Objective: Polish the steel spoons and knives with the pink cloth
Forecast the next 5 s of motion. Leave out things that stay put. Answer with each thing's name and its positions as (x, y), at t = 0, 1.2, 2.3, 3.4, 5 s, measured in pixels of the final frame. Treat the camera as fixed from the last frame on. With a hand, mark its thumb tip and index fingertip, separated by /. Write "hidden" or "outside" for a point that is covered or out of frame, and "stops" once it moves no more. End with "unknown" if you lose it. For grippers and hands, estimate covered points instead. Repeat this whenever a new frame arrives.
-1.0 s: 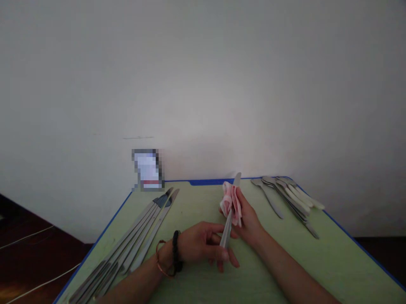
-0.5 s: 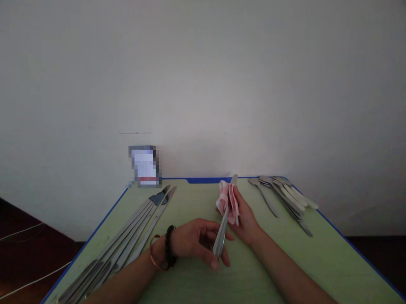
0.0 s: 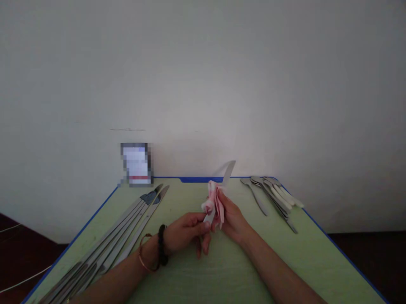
left hand: (212, 223)/(213, 232) (200, 210)/(194, 231) (208, 207)/(201, 226) (217, 227)/(208, 242) (211, 227)/(204, 229)
right hand: (218, 189)/(210, 200) (213, 197)/(206, 207) (216, 194)/(206, 202) (208, 195)/(208, 210) (224, 185)/(215, 198)

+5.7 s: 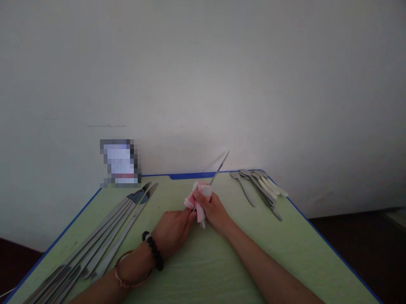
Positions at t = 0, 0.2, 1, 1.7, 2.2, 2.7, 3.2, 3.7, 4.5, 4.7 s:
left hand: (194, 213)/(193, 221) (193, 212)/(192, 221) (194, 216)/(191, 219) (199, 213)/(193, 227) (199, 212)/(194, 227) (201, 214)/(193, 229) (200, 215)/(194, 228) (200, 214)/(194, 231) (199, 209)/(195, 224) (200, 209)/(195, 222)

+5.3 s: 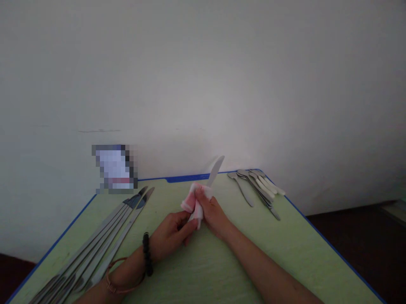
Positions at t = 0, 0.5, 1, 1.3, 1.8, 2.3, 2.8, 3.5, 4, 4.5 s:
steel table knife: (207, 188) (200, 213) (196, 219) (195, 221) (194, 231) (193, 237) (194, 241) (191, 222) (190, 214) (191, 224)
pink and white cloth: (196, 202) (204, 196) (208, 196) (204, 197) (204, 200) (213, 196) (207, 198) (211, 192) (196, 199) (203, 195)
left hand: (200, 220)/(194, 232) (197, 224)/(193, 230) (197, 225)/(190, 234) (196, 230)/(188, 237) (191, 237)/(187, 246) (194, 249)/(184, 250) (195, 251)/(192, 253) (197, 222)/(200, 226) (195, 213)/(196, 225) (194, 212)/(195, 229)
right hand: (199, 189)/(196, 203) (207, 184)/(201, 192) (212, 180)/(207, 188) (208, 182)/(203, 190) (207, 183)/(202, 192) (223, 178)/(214, 187) (213, 180)/(206, 189) (224, 177)/(209, 181) (205, 182)/(195, 194) (213, 178)/(201, 183)

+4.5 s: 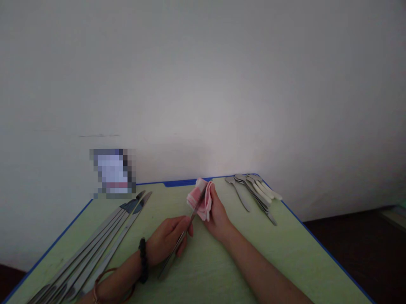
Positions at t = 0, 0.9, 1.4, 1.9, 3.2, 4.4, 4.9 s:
steel table knife: (187, 228) (185, 211) (184, 214) (190, 214) (187, 218) (189, 223) (188, 230)
pink and white cloth: (200, 198) (191, 199) (190, 203) (196, 196) (197, 192) (202, 199) (212, 197)
left hand: (191, 215)/(192, 233) (190, 210)/(188, 220) (192, 213)/(189, 226) (190, 223)/(190, 223) (190, 220)/(190, 225) (191, 229)/(184, 238) (189, 240)/(178, 247)
right hand: (210, 181)/(198, 186) (205, 187)/(193, 189) (195, 193)/(192, 200) (200, 189)/(196, 197) (205, 186)/(201, 189) (210, 184)/(199, 194) (224, 182)/(209, 186)

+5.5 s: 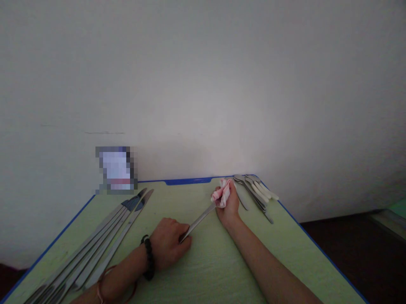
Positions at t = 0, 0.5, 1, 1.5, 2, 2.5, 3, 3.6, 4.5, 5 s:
steel table knife: (191, 228) (189, 227) (189, 226) (191, 229) (189, 227) (192, 225) (193, 226) (192, 221) (202, 215) (206, 199)
pink and white cloth: (221, 193) (213, 197) (210, 197) (215, 197) (211, 196) (213, 196) (214, 196) (208, 196) (210, 196) (202, 201)
left hand: (188, 235)/(180, 246) (189, 232)/(180, 243) (187, 235)/(181, 243) (188, 237)/(180, 245) (188, 236)/(181, 244) (195, 227)/(194, 229) (196, 230)/(195, 231) (196, 222)/(196, 224) (197, 229)/(193, 237) (194, 222)/(189, 232)
right hand: (230, 179)/(222, 183) (222, 184)/(210, 190) (223, 182)/(209, 192) (227, 180)/(216, 186) (221, 180)/(211, 188) (223, 181)/(215, 186) (220, 182)/(212, 190) (210, 183)/(205, 190) (212, 183)/(207, 191) (202, 189)/(198, 199)

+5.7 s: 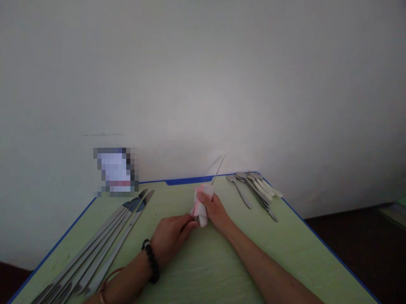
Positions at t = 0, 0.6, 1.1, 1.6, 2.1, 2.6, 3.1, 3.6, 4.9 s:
steel table knife: (208, 191) (201, 186) (194, 188) (186, 192) (170, 200) (155, 196) (157, 204) (186, 219) (188, 217)
pink and white cloth: (202, 203) (197, 208) (195, 211) (192, 212) (188, 208) (194, 201) (205, 194) (208, 191) (198, 196)
left hand: (196, 220)/(193, 230) (190, 210)/(184, 224) (192, 213)/(186, 222) (187, 207)/(182, 213) (175, 196)/(181, 201) (163, 188)/(167, 192) (160, 189)/(162, 202) (192, 212)/(187, 234) (192, 210)/(194, 220)
right hand: (198, 191)/(200, 201) (192, 197)/(193, 201) (187, 204)/(188, 204) (185, 212)/(188, 211) (187, 211)/(188, 207) (195, 201)/(195, 199) (207, 185)/(205, 185) (213, 181)/(211, 183) (204, 185)/(199, 185)

